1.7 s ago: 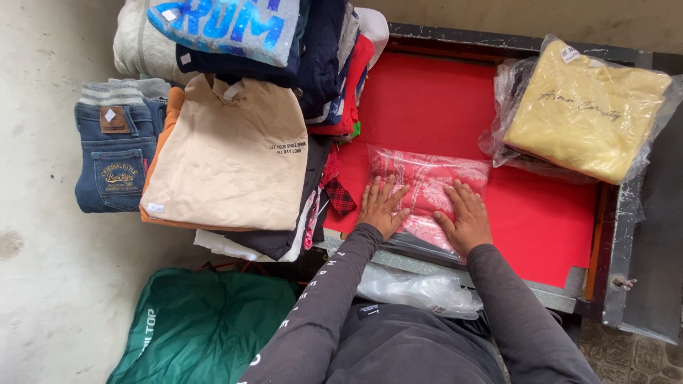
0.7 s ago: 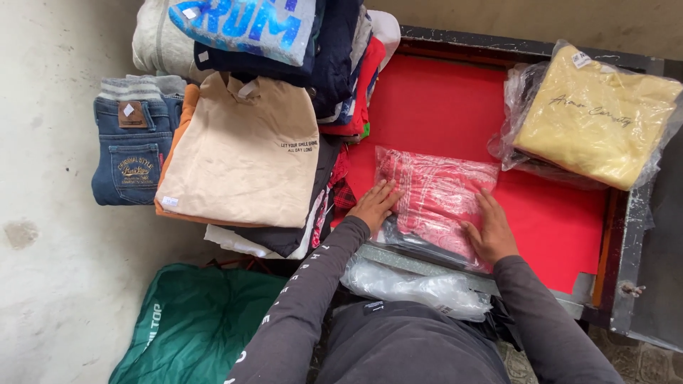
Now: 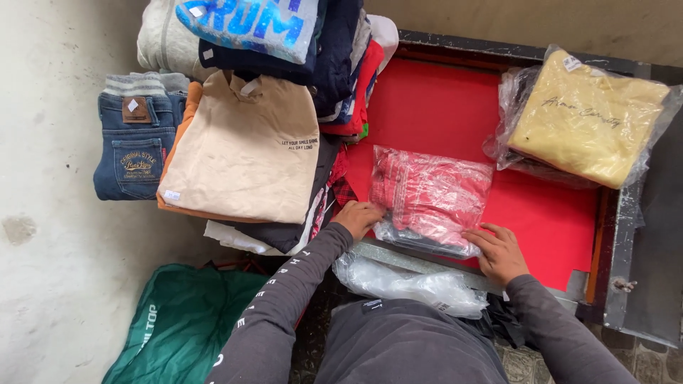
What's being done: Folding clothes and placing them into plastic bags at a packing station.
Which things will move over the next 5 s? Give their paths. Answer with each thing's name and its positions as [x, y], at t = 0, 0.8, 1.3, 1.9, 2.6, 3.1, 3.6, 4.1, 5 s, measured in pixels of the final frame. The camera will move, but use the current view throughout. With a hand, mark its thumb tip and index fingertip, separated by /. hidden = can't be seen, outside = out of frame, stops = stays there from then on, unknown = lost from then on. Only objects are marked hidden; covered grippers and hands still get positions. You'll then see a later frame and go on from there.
bagged red and black garment: [430, 201] [437, 211] [437, 208] [425, 200] [606, 104] [601, 102] [593, 107] [606, 102] [584, 112]
left hand: [374, 221]/[382, 217] [410, 184]/[392, 159] [426, 200]/[420, 174] [401, 233]/[380, 219] [464, 185]/[446, 147] [427, 285]/[426, 249] [427, 280]/[421, 256] [426, 279]/[421, 257] [419, 259]/[416, 256]
right hand: [482, 248]/[465, 233] [463, 199]/[491, 176] [447, 200]/[452, 175] [453, 205]/[480, 190] [622, 136]/[661, 135] [555, 172]/[576, 141] [569, 170]/[570, 137] [568, 147]/[560, 133] [468, 225]/[472, 199]

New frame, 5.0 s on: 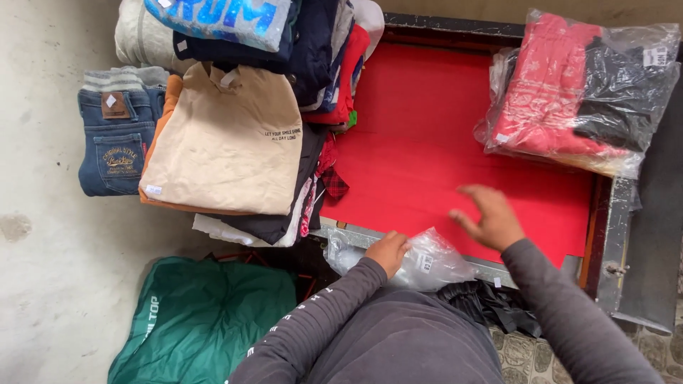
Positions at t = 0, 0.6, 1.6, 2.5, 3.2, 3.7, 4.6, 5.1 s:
beige sweatshirt: [226, 144] [226, 144] [227, 143] [456, 195] [451, 208] [430, 198] [413, 221] [428, 225]
bunch of clear plastic bags: [411, 263] [392, 275] [408, 281] stops
left hand: [411, 247]/[409, 245] [368, 282]/[368, 261] [290, 183]/[276, 183] [435, 253]/[424, 200] [373, 221]/[376, 210] [366, 160]/[365, 154] [344, 245]/[332, 250] [397, 184]/[394, 183]
right hand: [457, 212]/[462, 186] [428, 293]/[435, 282] [406, 261]/[406, 246] [453, 225]/[450, 188] [475, 246]/[487, 222] [512, 129]/[499, 109] [480, 265]/[496, 267] [498, 219]/[499, 218]

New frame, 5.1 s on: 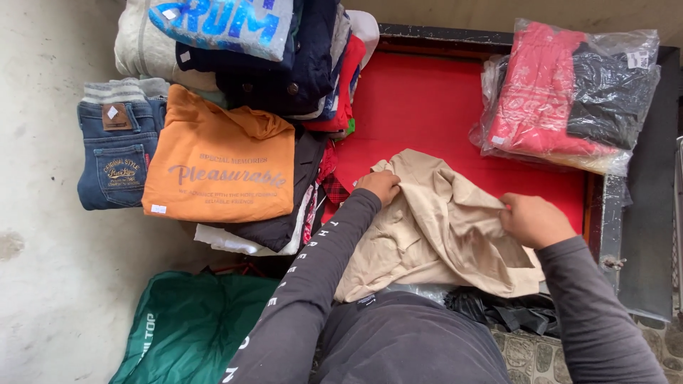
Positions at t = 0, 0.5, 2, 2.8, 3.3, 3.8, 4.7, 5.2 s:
beige sweatshirt: [432, 226] [424, 204] [429, 185] [430, 188] [430, 186] [429, 183] [435, 196] [433, 193]
left hand: [397, 187]/[394, 186] [375, 139]/[372, 143] [396, 200]/[390, 174] [384, 196]/[371, 172] [390, 190]/[380, 165] [383, 215]/[373, 186] [360, 193]/[350, 173] [339, 183]/[331, 165]
right hand: [500, 217]/[500, 216] [526, 101]/[555, 69] [460, 235]/[463, 216] [505, 178]/[521, 174] [464, 199]/[488, 179] [458, 224]/[481, 198] [491, 218]/[514, 197] [496, 219]/[524, 200]

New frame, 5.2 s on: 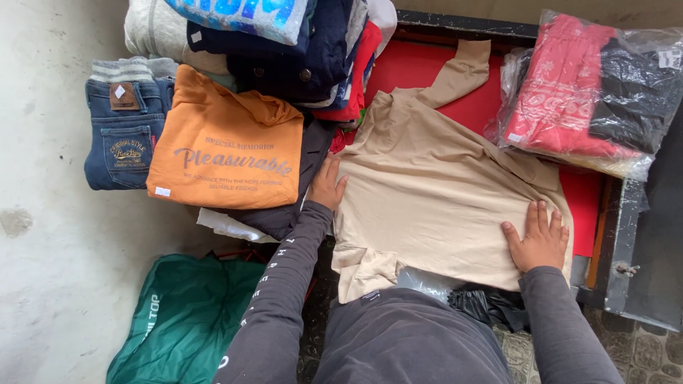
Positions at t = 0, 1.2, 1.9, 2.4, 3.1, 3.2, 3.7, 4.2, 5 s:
left hand: [347, 178]/[340, 158] [386, 204]/[386, 185] [382, 202]/[379, 184] [348, 267]/[368, 256] [356, 189]/[356, 200] [360, 188]/[357, 194] [358, 192]/[356, 183] [351, 199]/[353, 196] [368, 201]/[369, 201]
right hand: [506, 222]/[536, 203] [474, 218]/[509, 194] [475, 249]/[503, 217] [500, 292]/[495, 282] [544, 242]/[545, 230] [534, 232]/[537, 219] [373, 255]/[391, 253] [423, 246]/[424, 222] [533, 209]/[525, 202]

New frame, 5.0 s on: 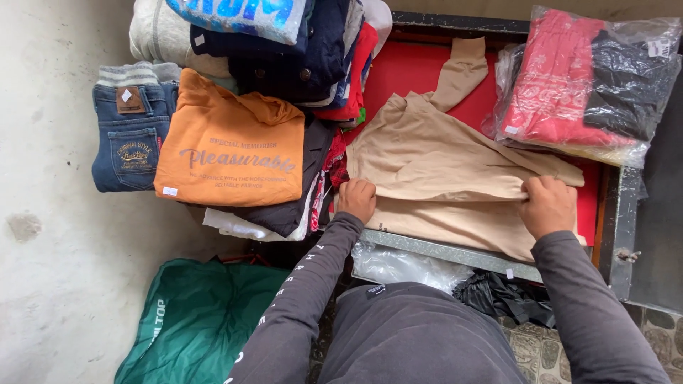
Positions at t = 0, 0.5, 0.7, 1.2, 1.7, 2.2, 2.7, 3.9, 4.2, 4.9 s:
beige sweatshirt: [454, 181] [452, 179] [451, 179] [449, 178] [451, 187] [455, 192] [462, 193] [456, 205] [451, 210] [454, 212]
left hand: [370, 196]/[371, 196] [357, 205]/[357, 198] [376, 222]/[389, 192] [384, 229]/[389, 207] [381, 243]/[383, 224] [393, 165]/[383, 162] [395, 135]/[386, 146] [383, 157]/[387, 145] [388, 181]/[402, 169] [425, 181]/[425, 172]
right hand: [533, 198]/[525, 192] [539, 246]/[536, 238] [545, 242]/[543, 235] [510, 251]/[513, 234] [505, 260]/[506, 255] [549, 178]/[551, 173] [548, 182]/[545, 176] [492, 186]/[489, 180] [425, 162]/[439, 146] [436, 153]/[445, 151]

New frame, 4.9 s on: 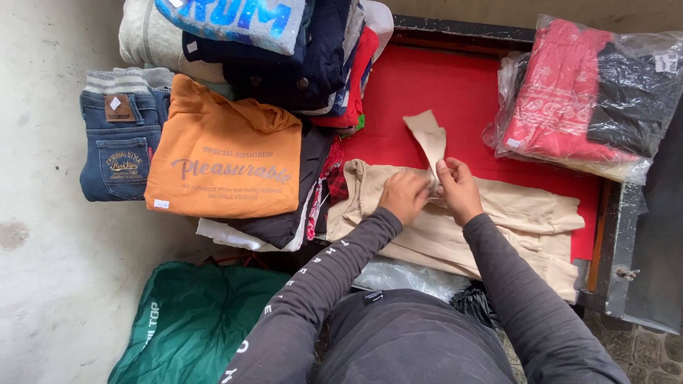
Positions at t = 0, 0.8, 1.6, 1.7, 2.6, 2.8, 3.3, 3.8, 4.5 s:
left hand: [424, 193]/[425, 184] [367, 159]/[360, 148] [380, 222]/[390, 217] [376, 223]/[386, 218] [375, 222]/[378, 219] [376, 220]/[376, 221] [371, 224]/[388, 221] [385, 211]/[384, 213] [362, 170]/[354, 159]
right hand: [436, 167]/[445, 164] [495, 228]/[499, 224] [499, 274]/[501, 262] [483, 274]/[497, 244] [481, 252]/[479, 234] [467, 248]/[468, 227] [493, 288]/[492, 262] [528, 254]/[511, 225] [476, 229]/[483, 211]

